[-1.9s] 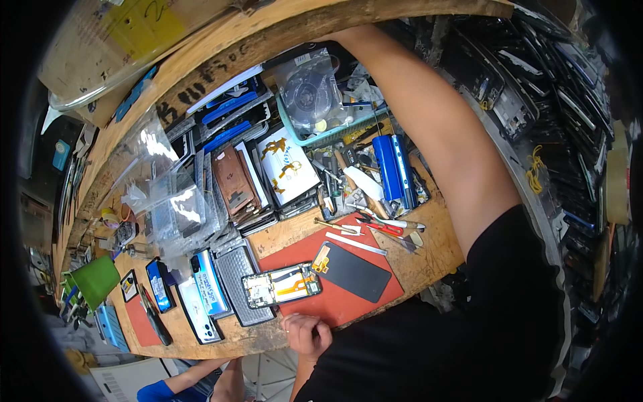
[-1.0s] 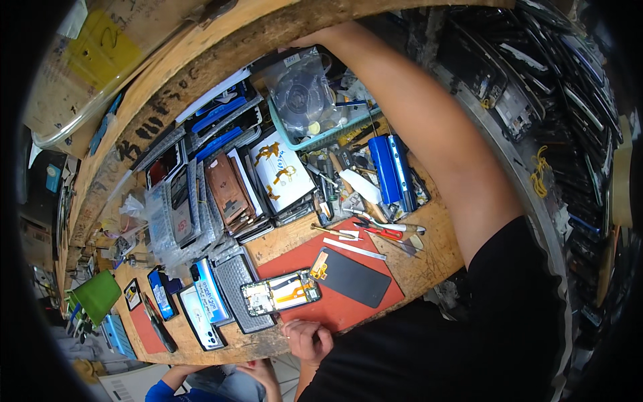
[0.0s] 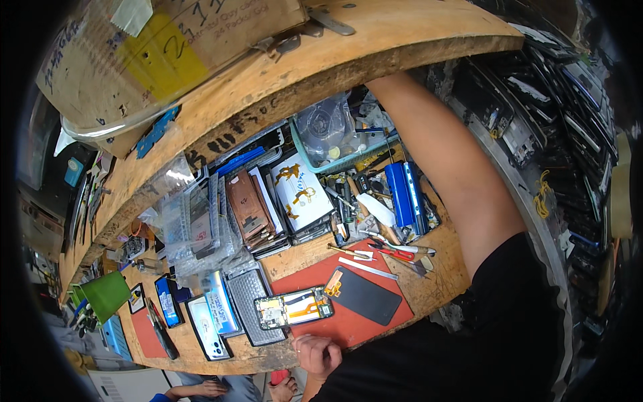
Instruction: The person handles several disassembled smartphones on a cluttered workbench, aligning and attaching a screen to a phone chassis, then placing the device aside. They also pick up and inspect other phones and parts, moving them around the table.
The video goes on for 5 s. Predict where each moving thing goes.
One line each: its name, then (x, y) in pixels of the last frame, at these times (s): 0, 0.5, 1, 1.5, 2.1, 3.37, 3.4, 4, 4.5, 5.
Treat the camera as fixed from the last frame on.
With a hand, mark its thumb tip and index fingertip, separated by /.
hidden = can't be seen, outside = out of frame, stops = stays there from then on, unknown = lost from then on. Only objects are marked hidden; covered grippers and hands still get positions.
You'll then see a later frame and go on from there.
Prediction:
left hand: (330, 342)/(330, 342) (329, 343)/(329, 342) (329, 343)/(329, 342) (330, 343)/(330, 342) (334, 342)/(334, 341) (355, 348)/(349, 343) stops
right hand: (307, 41)/(305, 15) (303, 43)/(304, 13) (302, 38)/(299, 20) (304, 40)/(304, 21) (357, 32)/(359, 16) (352, 28)/(360, 20) (353, 29)/(361, 20) (352, 52)/(351, 29) (358, 31)/(357, 11) (357, 45)/(354, 28)

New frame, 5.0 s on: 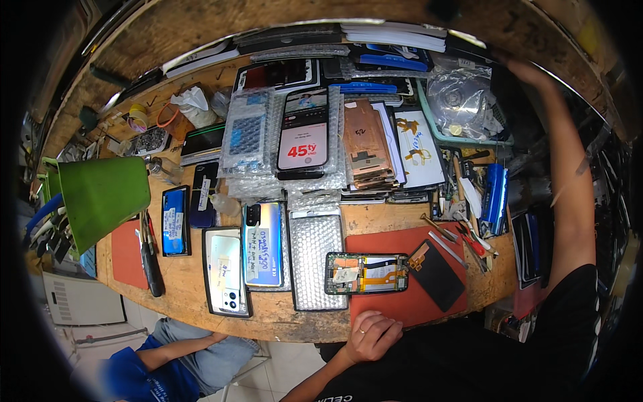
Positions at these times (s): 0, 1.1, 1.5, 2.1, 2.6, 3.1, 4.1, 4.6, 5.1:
black phone screen panel: (436, 275) (436, 275) (436, 275) (436, 275) (436, 275) (439, 276) (462, 232) (470, 229) (470, 238)
open phone chassis with orange flex cables: (367, 273) (367, 273) (367, 273) (367, 273) (367, 273) (367, 273) (362, 259) (407, 288) (402, 286)
left hand: (399, 328)/(400, 324) (384, 317)/(389, 317) (385, 320)/(391, 320) (379, 318)/(385, 316) (383, 318)/(390, 317) (396, 313)/(402, 310) (352, 277)/(369, 235) (391, 293)/(416, 264) (412, 297)/(418, 288)
right hand: (495, 51)/(495, 36) (398, 20)/(390, 3) (476, 39)/(475, 37) (477, 50)/(473, 44) (446, 270)/(456, 250) (437, 300)/(453, 264) (454, 261)/(453, 251) (464, 252)/(467, 240) (462, 271)/(467, 254)

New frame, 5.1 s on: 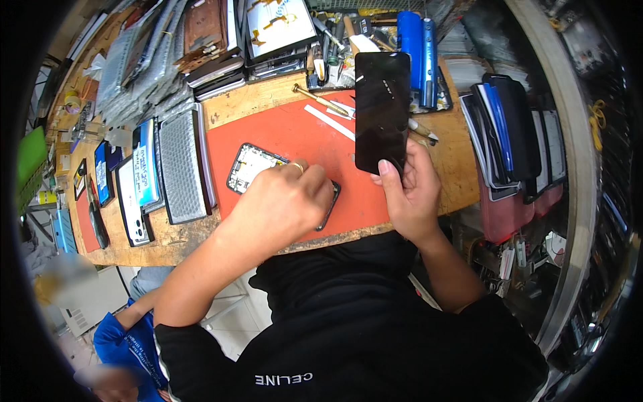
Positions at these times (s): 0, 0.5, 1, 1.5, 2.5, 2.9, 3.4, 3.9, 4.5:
black phone screen panel: (382, 113) (386, 116) (390, 116) (395, 101) (298, 141) (301, 141) (293, 149) (298, 144) (303, 143)
open phone chassis with orange flex cables: (279, 185) (279, 183) (281, 180) (289, 172) (282, 188) (283, 185) (283, 190) (283, 187) (284, 184)
left hand: (306, 202)/(313, 189) (325, 204)/(322, 181) (333, 202)/(327, 182) (346, 178)/(339, 166) (311, 237)/(312, 222) (315, 219)/(320, 198) (313, 223)/(321, 196) (317, 226)/(323, 198) (323, 228)/(326, 200)
right hand: (382, 164)/(387, 139) (397, 167)/(400, 145) (406, 160)/(407, 141) (417, 145)/(417, 125) (346, 159)/(341, 140) (345, 160)/(340, 139) (336, 161)/(329, 137) (343, 165)/(338, 136) (348, 165)/(343, 136)

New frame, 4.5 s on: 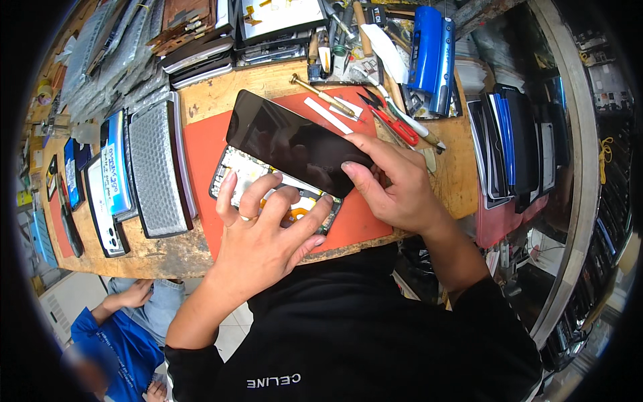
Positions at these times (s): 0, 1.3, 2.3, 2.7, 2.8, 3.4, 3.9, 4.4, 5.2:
left hand: (317, 238)/(321, 208) (310, 229)/(320, 208) (296, 223)/(308, 206) (271, 234)/(276, 217) (283, 236)/(289, 218) (307, 216)/(308, 201) (297, 208)/(302, 192) (301, 222)/(310, 209) (305, 216)/(318, 202)
right hand: (348, 172)/(346, 139) (353, 186)/(363, 159) (345, 232)/(335, 206) (343, 236)/(331, 205) (348, 230)/(332, 201) (351, 160)/(360, 131) (348, 164)/(355, 144) (345, 164)/(354, 144) (343, 167)/(351, 139)

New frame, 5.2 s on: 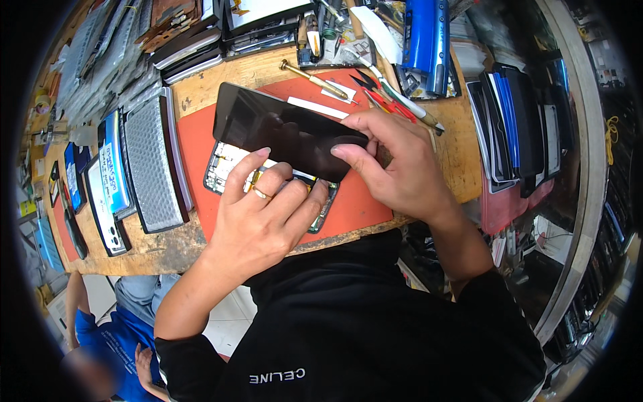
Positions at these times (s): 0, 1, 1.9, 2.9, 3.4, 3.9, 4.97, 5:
open phone chassis with orange flex cables: (270, 185) (270, 181) (270, 184) (270, 184) (270, 184) (270, 184) (252, 181) (251, 183)
left hand: (302, 205)/(314, 189) (293, 209)/(307, 194) (224, 214)/(227, 188) (247, 166)/(249, 159) (252, 161)/(248, 159) (246, 157)/(246, 150) (242, 242)/(240, 231) (246, 245)/(243, 234)
right hand: (338, 152)/(345, 123) (347, 214)/(338, 194) (343, 221)/(329, 192) (350, 217)/(340, 206) (356, 228)/(380, 221) (361, 234)/(371, 222) (314, 231)/(295, 190) (314, 230)/(293, 188)

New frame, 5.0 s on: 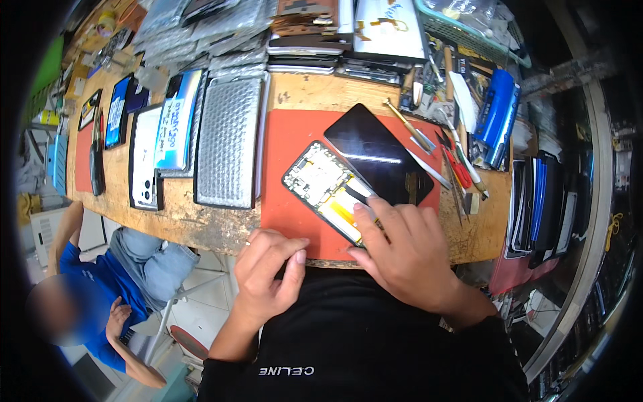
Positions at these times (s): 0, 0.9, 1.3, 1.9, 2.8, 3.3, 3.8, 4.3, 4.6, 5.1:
open phone chassis with orange flex cables: (335, 195) (341, 188) (339, 184) (338, 185) (344, 187) stops
left hand: (299, 247)/(303, 236) (335, 206)/(302, 146) (333, 208)/(301, 147) (331, 211)/(300, 153) unknown
right hand: (362, 251)/(363, 210) (362, 230)/(330, 182) (359, 234)/(334, 194) (356, 239)/(329, 196) (353, 245)/(330, 194) (350, 248)/(332, 196) (337, 244)/(330, 197) (330, 251)/(332, 197) (326, 251)/(328, 195) (333, 247)/(328, 196)

